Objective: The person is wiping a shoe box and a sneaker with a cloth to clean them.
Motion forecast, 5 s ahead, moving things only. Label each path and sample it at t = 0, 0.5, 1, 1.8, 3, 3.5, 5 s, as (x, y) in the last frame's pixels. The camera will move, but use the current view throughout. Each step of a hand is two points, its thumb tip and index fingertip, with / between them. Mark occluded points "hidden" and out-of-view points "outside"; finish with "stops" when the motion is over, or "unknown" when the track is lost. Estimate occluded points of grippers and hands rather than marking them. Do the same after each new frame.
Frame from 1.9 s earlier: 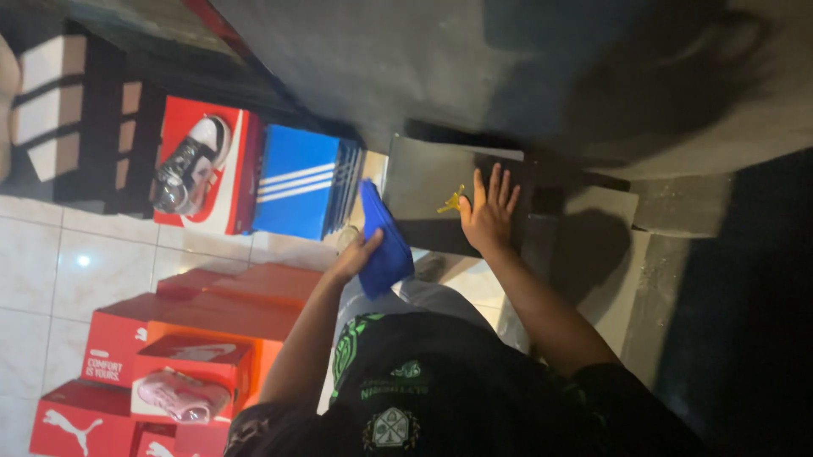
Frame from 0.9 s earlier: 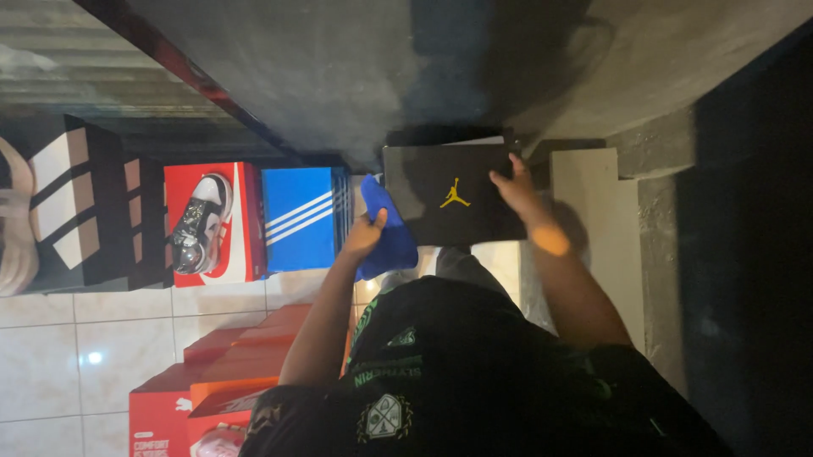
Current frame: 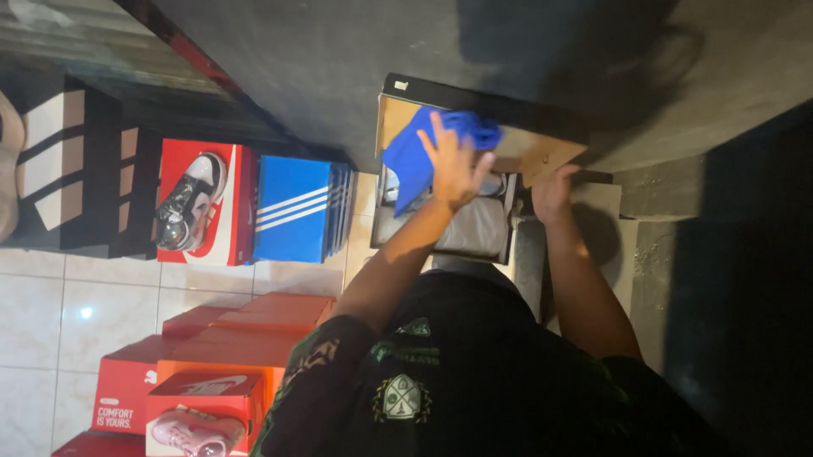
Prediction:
blue cloth: (426, 146) (407, 132) (427, 124) (440, 133) (447, 132) (493, 143) (431, 129)
left hand: (491, 155)/(471, 142) (445, 129)/(444, 122) (465, 139)/(423, 94) (496, 151)/(484, 103) (468, 159)/(479, 123) (513, 151)/(506, 106) (447, 149)/(463, 113)
right hand: (575, 165)/(551, 137) (567, 153)/(540, 130) (573, 152)/(545, 132) (573, 145)/(536, 126) (575, 146)/(536, 129) (561, 150)/(542, 138) (579, 150)/(545, 127)

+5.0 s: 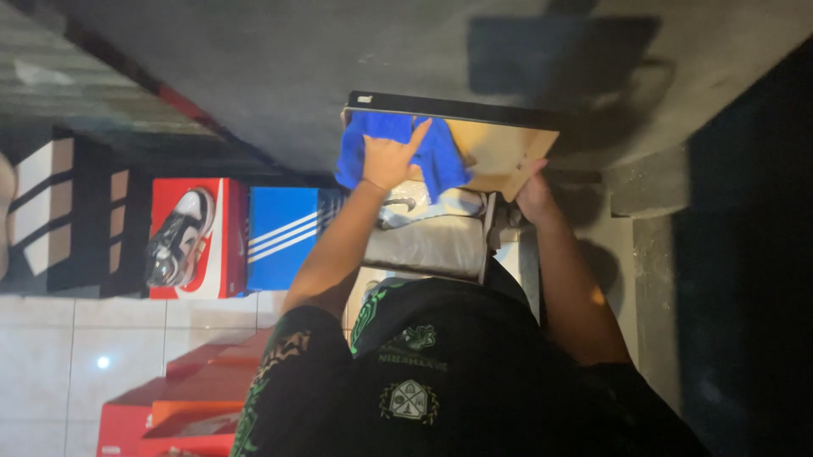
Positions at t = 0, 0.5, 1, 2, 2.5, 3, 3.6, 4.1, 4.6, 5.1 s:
blue cloth: (404, 147) (446, 161) (357, 190) (389, 255) (387, 254) (392, 257) (373, 270) (404, 175) (402, 237) (390, 248)
black Jordan shoe box: (434, 206) (429, 209) (430, 198) (426, 192) (431, 194) (439, 193) (444, 188) (401, 174) (388, 175) (403, 188)
white and light blue sneaker: (432, 203) (432, 203) (432, 203) (410, 197) (410, 198) (413, 197) (432, 231) (486, 186) (471, 175) (426, 194)
left hand: (421, 165)/(432, 130) (468, 188)/(476, 178) (383, 199)/(404, 188) (386, 241)/(372, 225) (373, 230)/(375, 234) (378, 237)/(379, 239) (374, 238)/(373, 239) (419, 150)/(408, 96) (413, 205)/(401, 175) (386, 224)/(383, 217)
right hand: (544, 158)/(512, 139) (544, 168)/(510, 153) (526, 163)/(535, 161) (443, 201)/(451, 183) (443, 213)/(440, 183) (439, 206)/(433, 180) (483, 251)/(478, 212) (546, 220)/(530, 189) (510, 190)/(485, 192) (453, 199)/(451, 200)

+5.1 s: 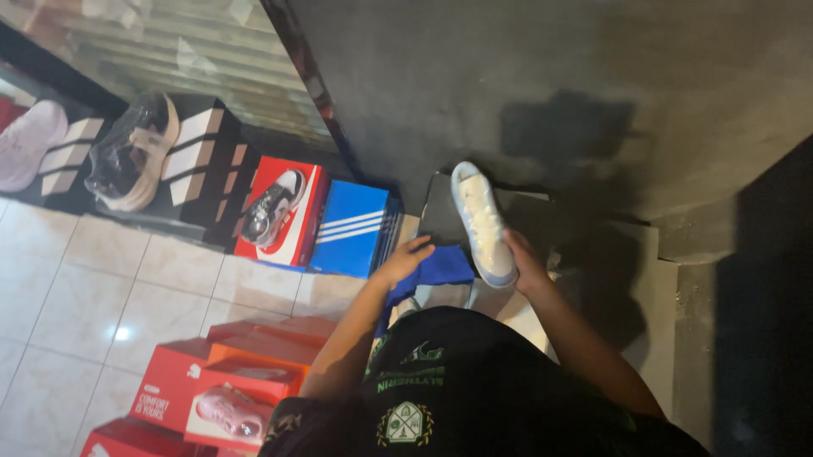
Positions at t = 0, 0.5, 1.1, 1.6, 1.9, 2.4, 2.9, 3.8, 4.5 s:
blue cloth: (434, 269) (445, 263) (486, 203) (482, 218) (477, 201) (475, 212) (463, 244) (491, 217) (449, 216)
white and light blue sneaker: (483, 225) (487, 236) (487, 274) stops
left hand: (434, 245)/(431, 237) (442, 242)/(436, 240) (468, 209)/(463, 185) (418, 220)/(435, 188) (360, 209)/(412, 201) (393, 220)/(394, 209) (416, 229)/(412, 214) (415, 212)/(400, 191) (431, 202)/(442, 164)
right hand: (504, 231)/(501, 231) (510, 247)/(516, 232) (506, 239)/(520, 210) (535, 205)/(551, 190) (534, 167)/(543, 155) (558, 177)/(538, 156) (498, 237)/(499, 219) (489, 180)/(504, 174) (433, 262)/(430, 206)

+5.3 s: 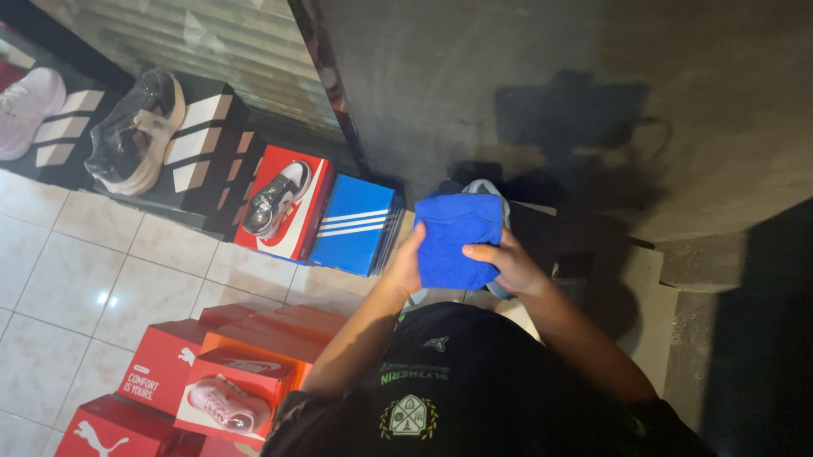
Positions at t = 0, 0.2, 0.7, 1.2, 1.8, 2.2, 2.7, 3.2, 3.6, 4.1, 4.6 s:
blue cloth: (457, 240) (460, 232) (499, 255) (522, 238) (501, 212) (524, 204) (502, 202) (497, 221) (529, 225) (508, 235) (472, 244)
white and light blue sneaker: (488, 203) (488, 203) (488, 203) (488, 203) (491, 225) (519, 205) (480, 211) (455, 218) (496, 237) (447, 203) (410, 206)
left hand: (432, 214)/(452, 215) (445, 219)/(446, 207) (491, 243)/(485, 227) (474, 224)/(450, 202) (488, 215)/(463, 199) (480, 205)/(453, 177) (420, 192)/(443, 185) (413, 182)/(446, 180) (448, 210)/(463, 190) (421, 210)/(429, 184) (383, 200)/(375, 163)
right hand: (458, 250)/(459, 228) (469, 243)/(472, 227) (515, 251)/(495, 215) (515, 246)/(530, 229) (491, 231)/(498, 212) (516, 214)/(529, 193) (493, 204)/(506, 185) (485, 234)/(481, 208) (492, 235)/(491, 208) (479, 233)/(477, 207) (454, 223)/(449, 200)

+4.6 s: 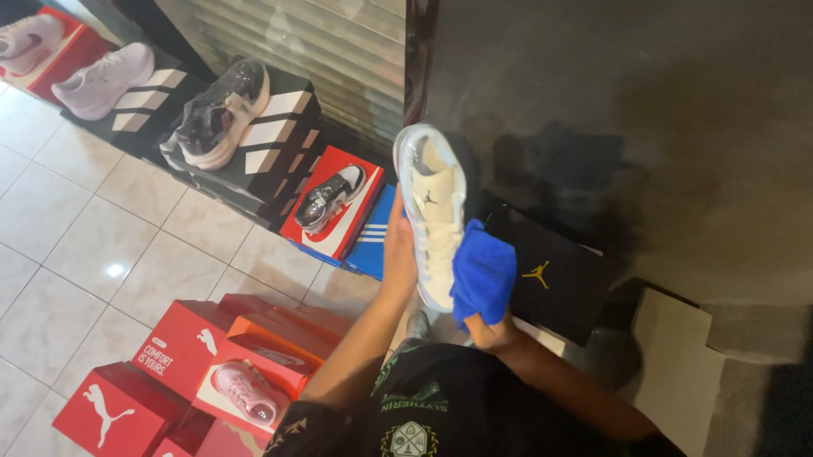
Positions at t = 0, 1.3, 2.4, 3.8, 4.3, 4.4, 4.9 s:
blue cloth: (483, 272) (540, 311) (559, 246) (556, 162) (586, 149) (526, 197) (487, 238)
white and light blue sneaker: (432, 216) hidden hidden hidden hidden hidden (456, 269)
left hand: (405, 214)/(403, 178) (475, 243)/(445, 191) (489, 268)/(496, 216) (451, 266)/(442, 208) (464, 259)/(435, 214) (444, 258)/(422, 206) (436, 251)/(421, 198)
right hand: (469, 248)/(467, 225) (531, 279)/(527, 279) (516, 300)/(547, 238) (572, 207)/(542, 177) (594, 197)/(573, 197) (525, 227)/(520, 205) (458, 260)/(499, 211)

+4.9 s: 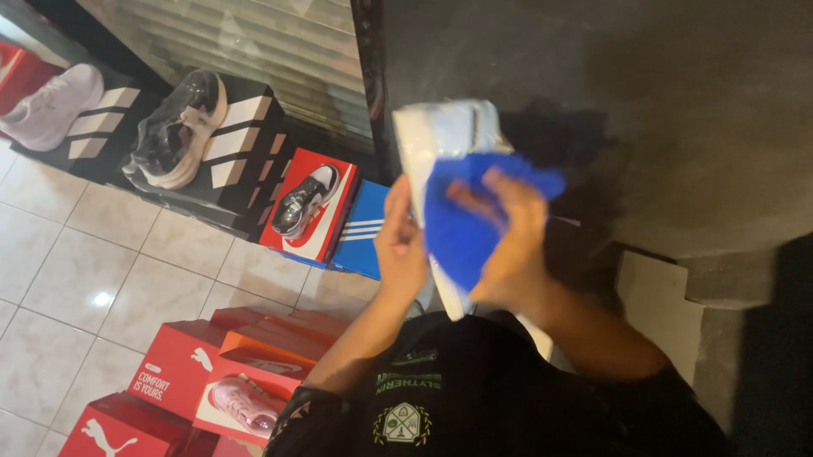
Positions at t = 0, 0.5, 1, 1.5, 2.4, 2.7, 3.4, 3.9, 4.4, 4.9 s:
blue cloth: (476, 213) (444, 254) (491, 244) (504, 168) (505, 249) (537, 223) (500, 266) (568, 229) (526, 201) (524, 209)
white and light blue sneaker: (445, 190) (429, 185) (443, 228) (468, 217) (449, 176) (466, 186) (443, 161) (491, 223) (472, 239) (470, 240)
left hand: (428, 235)/(405, 184) (413, 207)/(403, 167) (421, 215)/(463, 192) (452, 223)/(437, 180) (426, 185)/(396, 153) (443, 200)/(418, 165) (417, 170)/(396, 135) (455, 208)/(466, 182) (446, 216)/(467, 219) (443, 220)/(460, 218)
right hand: (451, 240)/(485, 184) (438, 281)/(418, 257) (493, 275)/(494, 227) (477, 200)/(501, 152) (488, 245)/(491, 216) (495, 225)/(489, 216) (497, 266)/(504, 236) (567, 235)/(555, 202) (512, 222)/(525, 204) (480, 253)/(494, 225)

